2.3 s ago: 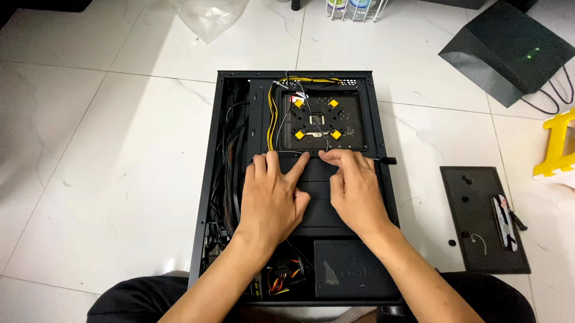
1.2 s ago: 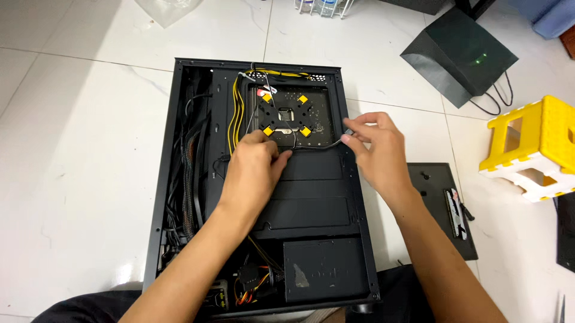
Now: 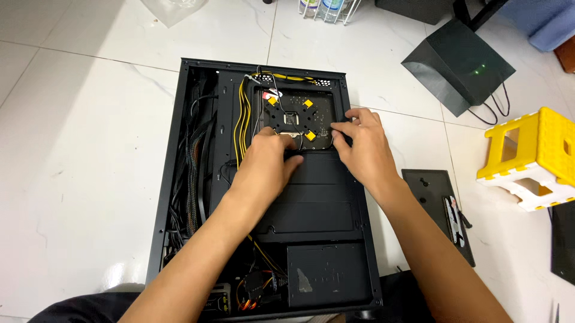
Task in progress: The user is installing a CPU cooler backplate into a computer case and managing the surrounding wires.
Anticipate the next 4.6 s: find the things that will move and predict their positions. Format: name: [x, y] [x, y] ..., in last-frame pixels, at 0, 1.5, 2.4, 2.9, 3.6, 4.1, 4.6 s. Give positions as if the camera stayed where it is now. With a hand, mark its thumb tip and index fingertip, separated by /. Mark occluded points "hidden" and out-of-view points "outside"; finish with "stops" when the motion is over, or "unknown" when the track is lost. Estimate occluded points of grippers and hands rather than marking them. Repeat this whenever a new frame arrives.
thin black fan cable with connectors: [313, 151] [261, 150] [265, 145] [265, 145] [273, 146] [285, 148] [278, 146]
left hand: [294, 160]/[291, 151] [224, 173]/[224, 166] [227, 149]/[228, 148] [231, 148]/[231, 146] [234, 138]/[235, 142] [245, 147]/[243, 120] [247, 158]/[245, 151]
right hand: [338, 134]/[334, 127] [287, 142]/[285, 143] [290, 147]/[287, 146] [292, 137]/[293, 139] [303, 140]/[304, 142] [307, 142]/[306, 145] [312, 140]/[309, 141]

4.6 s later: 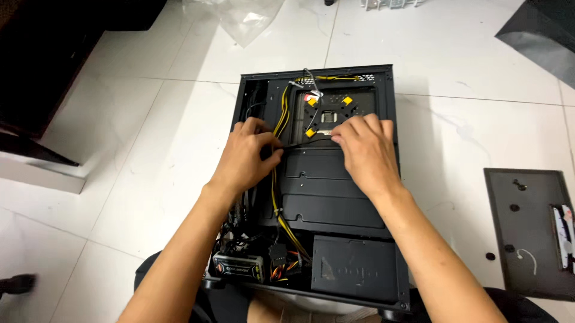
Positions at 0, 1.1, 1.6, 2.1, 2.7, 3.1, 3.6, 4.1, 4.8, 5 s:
thin black fan cable with connectors: [305, 143] [307, 143] [327, 140] [323, 142] [318, 143] [323, 141] stops
left hand: [279, 154]/[278, 148] [280, 143]/[279, 142] [274, 142]/[276, 143] [272, 144]/[273, 144] [276, 152]/[275, 149] [277, 151]/[277, 148] [284, 153]/[286, 150] [291, 150]/[294, 146] [298, 142]/[304, 141] [298, 141]/[304, 140]
right hand: [335, 136]/[334, 137] [327, 135]/[320, 132] [365, 135]/[361, 127] [364, 129]/[368, 111] [364, 127]/[370, 112] [361, 122]/[365, 112] [360, 108]/[363, 98] [345, 132]/[338, 123] [347, 140]/[350, 142] [347, 140]/[346, 143]

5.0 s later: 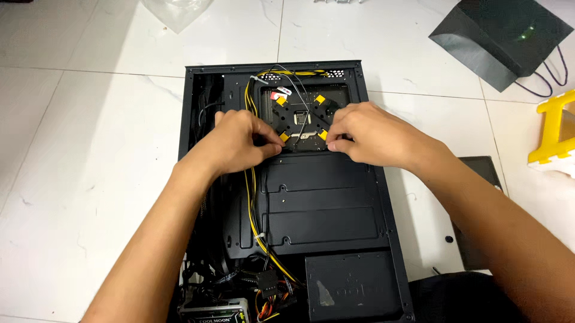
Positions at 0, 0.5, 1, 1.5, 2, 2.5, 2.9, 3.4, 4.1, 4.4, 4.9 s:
thin black fan cable with connectors: [306, 152] [307, 151] [305, 151] [303, 151] [302, 152] [294, 157] [295, 154] [297, 149] stops
left hand: [277, 150]/[283, 147] [275, 152]/[278, 149] [275, 153]/[278, 146] [277, 152]/[285, 146] [278, 151]/[282, 146] [264, 157]/[257, 177] [272, 162]/[271, 163] [270, 150]/[269, 144] [267, 151]/[268, 146] [265, 151]/[266, 144] [272, 151]/[271, 137]
right hand: [333, 144]/[331, 148] [333, 142]/[332, 146] [336, 143]/[331, 147] [331, 147]/[327, 149] [327, 145]/[325, 147] [323, 151]/[320, 148] [326, 154]/[321, 151] [326, 147]/[324, 146] [323, 143]/[323, 146] [323, 146]/[325, 146] [326, 135]/[322, 136]

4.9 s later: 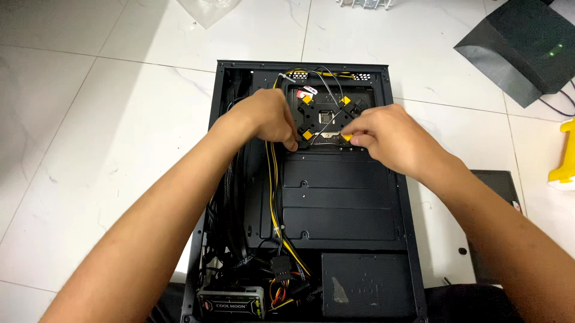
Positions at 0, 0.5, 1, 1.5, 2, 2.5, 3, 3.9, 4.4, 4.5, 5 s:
thin black fan cable with connectors: [322, 147] [329, 145] [337, 147] [341, 145] [332, 147] [330, 151] [325, 152] [325, 154] [325, 155] [326, 154] [346, 153]
left hand: [297, 148]/[297, 133] [298, 147]/[296, 134] [299, 147]/[297, 134] [298, 150]/[297, 142] [305, 148]/[301, 137] [305, 148]/[302, 136] [302, 151]/[296, 136] [297, 148]/[296, 141] [295, 150]/[294, 143] [291, 146]/[295, 142] [339, 168]/[333, 152]
right hand: [353, 136]/[349, 136] [366, 140]/[364, 131] [383, 108]/[380, 101] [364, 100]/[357, 89] [358, 142]/[354, 142] [354, 154]/[359, 155] [354, 151]/[352, 145] [358, 149]/[361, 146] [357, 154]/[353, 147] [358, 154]/[352, 147] [362, 148]/[356, 145]

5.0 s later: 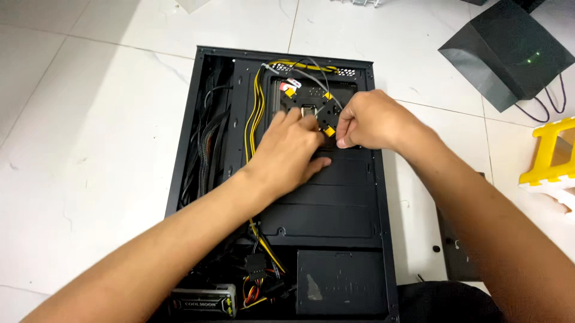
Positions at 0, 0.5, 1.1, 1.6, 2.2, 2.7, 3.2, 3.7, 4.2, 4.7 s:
thin black fan cable with connectors: [329, 148] [334, 147] [337, 149] [332, 148] [333, 148] [335, 148] [339, 150] [311, 145] [287, 145] [289, 141]
left hand: [321, 163]/[317, 146] [324, 147]/[321, 149] [318, 140]/[320, 142] [316, 142]/[314, 143] [319, 144]/[319, 142] [322, 144]/[320, 143] [327, 145]/[328, 143] [273, 136]/[273, 130] [274, 141]/[274, 138] [278, 144]/[273, 126]
right hand: [345, 144]/[340, 140] [348, 143]/[344, 137] [364, 140]/[369, 134] [355, 144]/[355, 146] [351, 144]/[354, 143] [353, 143]/[353, 140] [355, 142]/[360, 140] [336, 140]/[335, 138] [302, 139]/[296, 138] [303, 141]/[296, 138]

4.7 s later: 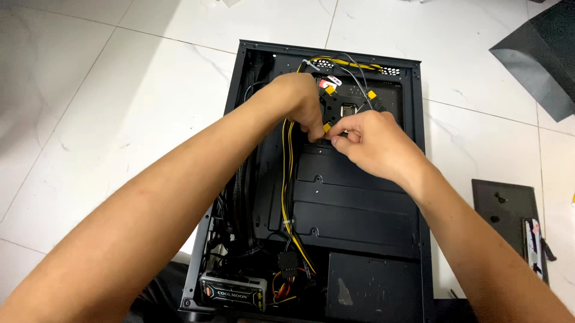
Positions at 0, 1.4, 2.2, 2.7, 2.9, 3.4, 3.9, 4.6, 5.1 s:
thin black fan cable with connectors: [325, 141] [350, 147] stops
left hand: [316, 143]/[310, 124] outside/[280, 306] [293, 322]/[275, 272] outside/[286, 275] [303, 322]/[284, 269] outside/[266, 293] [246, 307]/[249, 274] [254, 309]/[246, 266] [255, 232]/[234, 188]
right hand: [341, 142]/[333, 138] [306, 305]/[302, 283] [327, 287]/[319, 273] [339, 286]/[326, 271] [336, 286]/[322, 272] [346, 281]/[329, 266] [339, 274]/[323, 261] [347, 279]/[330, 265] [344, 281]/[328, 265]

